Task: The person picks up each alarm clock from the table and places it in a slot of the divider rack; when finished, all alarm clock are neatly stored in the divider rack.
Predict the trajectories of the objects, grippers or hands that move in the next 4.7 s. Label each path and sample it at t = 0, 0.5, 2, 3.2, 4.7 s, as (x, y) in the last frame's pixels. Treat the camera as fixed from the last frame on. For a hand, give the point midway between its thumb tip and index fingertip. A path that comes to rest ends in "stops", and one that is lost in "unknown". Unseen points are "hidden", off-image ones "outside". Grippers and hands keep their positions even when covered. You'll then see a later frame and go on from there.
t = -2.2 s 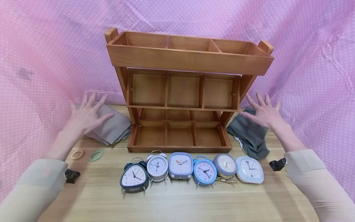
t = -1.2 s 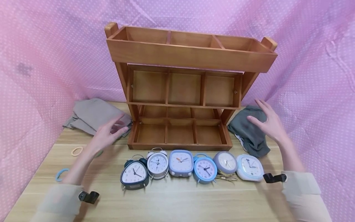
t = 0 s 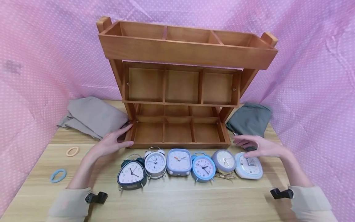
pale blue rounded-square alarm clock: (248, 166) (248, 166) (248, 165) (249, 163) (182, 128)
right hand: (239, 148) (242, 160) (246, 169) (248, 168) (180, 131)

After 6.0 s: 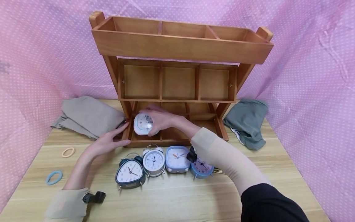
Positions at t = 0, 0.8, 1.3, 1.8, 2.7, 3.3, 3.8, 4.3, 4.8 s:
pale blue rounded-square alarm clock: (144, 124) (143, 130) (144, 130) stops
right hand: (141, 125) (140, 131) (141, 131) (140, 131) (148, 128) (185, 134) (214, 151) (220, 158) (220, 160)

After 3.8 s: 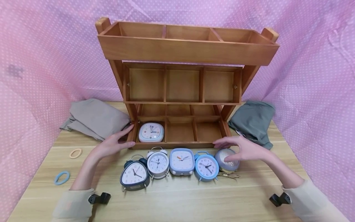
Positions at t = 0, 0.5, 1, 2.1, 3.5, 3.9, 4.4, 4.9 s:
round lavender alarm clock with gold stand: (227, 160) (227, 160) (228, 160) (234, 152) (182, 124) (181, 126) (179, 129) (180, 129)
right hand: (219, 153) (225, 160) (225, 162) (232, 154) (179, 125) (178, 127) (176, 130) (177, 131)

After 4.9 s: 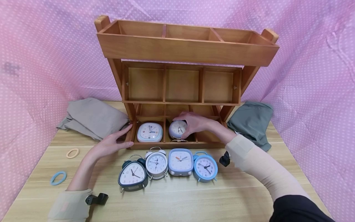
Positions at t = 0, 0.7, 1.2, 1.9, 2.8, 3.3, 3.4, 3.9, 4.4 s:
right hand: (176, 131) (175, 130) (177, 126) (191, 141) (200, 168) (201, 171) stops

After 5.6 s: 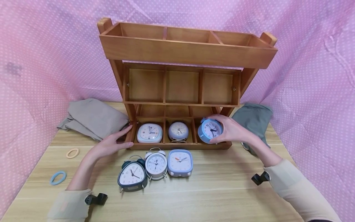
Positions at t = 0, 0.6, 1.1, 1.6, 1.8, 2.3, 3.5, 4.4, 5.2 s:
right hand: (207, 131) (206, 129) (206, 129) (204, 131) (204, 131) (204, 133) (194, 131) (175, 162) (177, 164)

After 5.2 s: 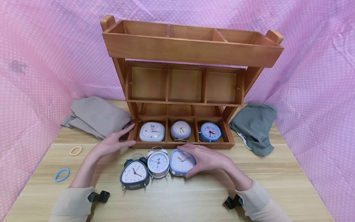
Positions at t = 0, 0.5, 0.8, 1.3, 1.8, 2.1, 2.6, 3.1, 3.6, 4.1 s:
square periwinkle alarm clock with orange hand: (183, 162) (182, 162) (183, 161) (194, 148) (222, 101) (226, 90) (224, 87) stops
right hand: (180, 164) (179, 163) (179, 163) (193, 150) (223, 103) (227, 91) (224, 87) (222, 88) stops

